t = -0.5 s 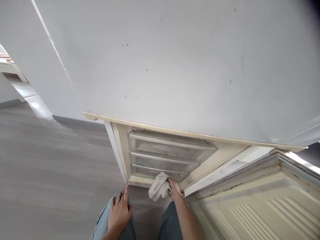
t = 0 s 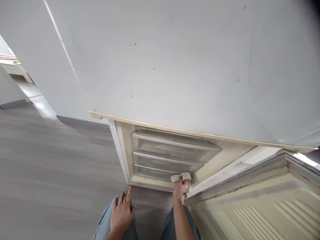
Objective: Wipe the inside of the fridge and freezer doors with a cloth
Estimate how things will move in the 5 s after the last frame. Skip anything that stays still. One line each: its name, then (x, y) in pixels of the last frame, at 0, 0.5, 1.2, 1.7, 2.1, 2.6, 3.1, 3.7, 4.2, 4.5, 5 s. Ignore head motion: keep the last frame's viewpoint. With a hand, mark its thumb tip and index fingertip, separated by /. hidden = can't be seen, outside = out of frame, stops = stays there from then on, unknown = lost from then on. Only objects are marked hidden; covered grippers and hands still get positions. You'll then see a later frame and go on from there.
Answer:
white cleaning cloth: hidden hidden (144, 173) (141, 178) (178, 182) (153, 177) (179, 182) (180, 181) (167, 180) (155, 178) (152, 163)
left hand: (129, 207)/(130, 188) (129, 207)/(131, 197) (127, 209)/(130, 200) (128, 209)/(130, 201) (128, 207)/(130, 199) (129, 207)/(130, 198) (127, 207)/(128, 198) (128, 207)/(130, 201) stops

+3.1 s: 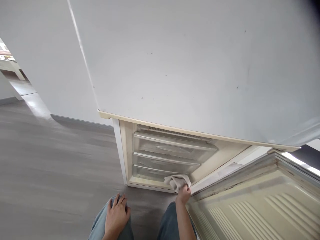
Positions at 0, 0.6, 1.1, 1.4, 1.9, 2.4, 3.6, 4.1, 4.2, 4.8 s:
white cleaning cloth: (178, 181) (178, 181) (166, 180) (154, 177) (152, 162) (128, 138) (132, 182) (164, 186) (171, 184) (218, 172)
right hand: (185, 182)/(183, 180) (180, 174)/(181, 175) (173, 178)/(171, 179) (160, 172)/(157, 173) (159, 165)/(156, 161) (121, 151)/(121, 137) (137, 190)/(131, 185) (170, 191)/(167, 189) (175, 190)/(173, 189) (220, 176)/(224, 171)

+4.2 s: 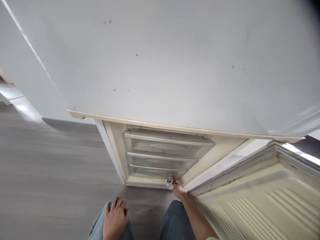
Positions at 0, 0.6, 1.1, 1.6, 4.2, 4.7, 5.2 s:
white cleaning cloth: (170, 182) (215, 169) (217, 143) (212, 157) (241, 231) hidden (307, 149)
right hand: (174, 187)/(172, 186) (217, 173)/(222, 167) (212, 148)/(229, 140) (204, 163)/(217, 160) outside unknown

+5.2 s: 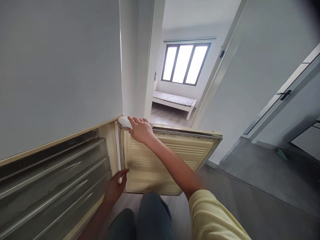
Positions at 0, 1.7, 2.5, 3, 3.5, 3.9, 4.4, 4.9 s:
white cleaning cloth: (126, 122) (222, 153) (137, 133) (171, 134) (206, 140) (134, 147) (193, 151) (163, 153)
left hand: (127, 171)/(129, 169) (148, 121)/(144, 126) (136, 120)/(140, 123) (137, 124)/(140, 122) stops
right hand: (128, 127)/(129, 117) (207, 152)/(221, 146) (121, 149)/(123, 135) (160, 145)/(161, 133) (190, 143)/(204, 138) (125, 158)/(125, 144) (178, 152)/(190, 147) (149, 158)/(159, 149)

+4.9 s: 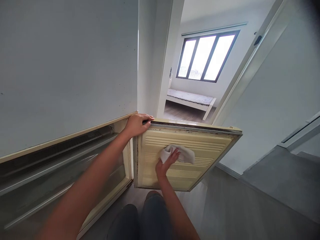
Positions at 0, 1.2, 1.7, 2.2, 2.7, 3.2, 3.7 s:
white cleaning cloth: (177, 154) hidden (153, 162) (154, 165) (207, 168) (160, 153) (144, 161)

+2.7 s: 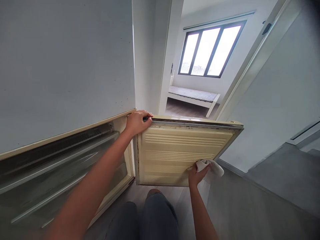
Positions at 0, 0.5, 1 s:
white cleaning cloth: (210, 167) (160, 151) (145, 158)
right hand: (195, 166)/(208, 162) (149, 158)/(151, 146) (141, 168)/(137, 161)

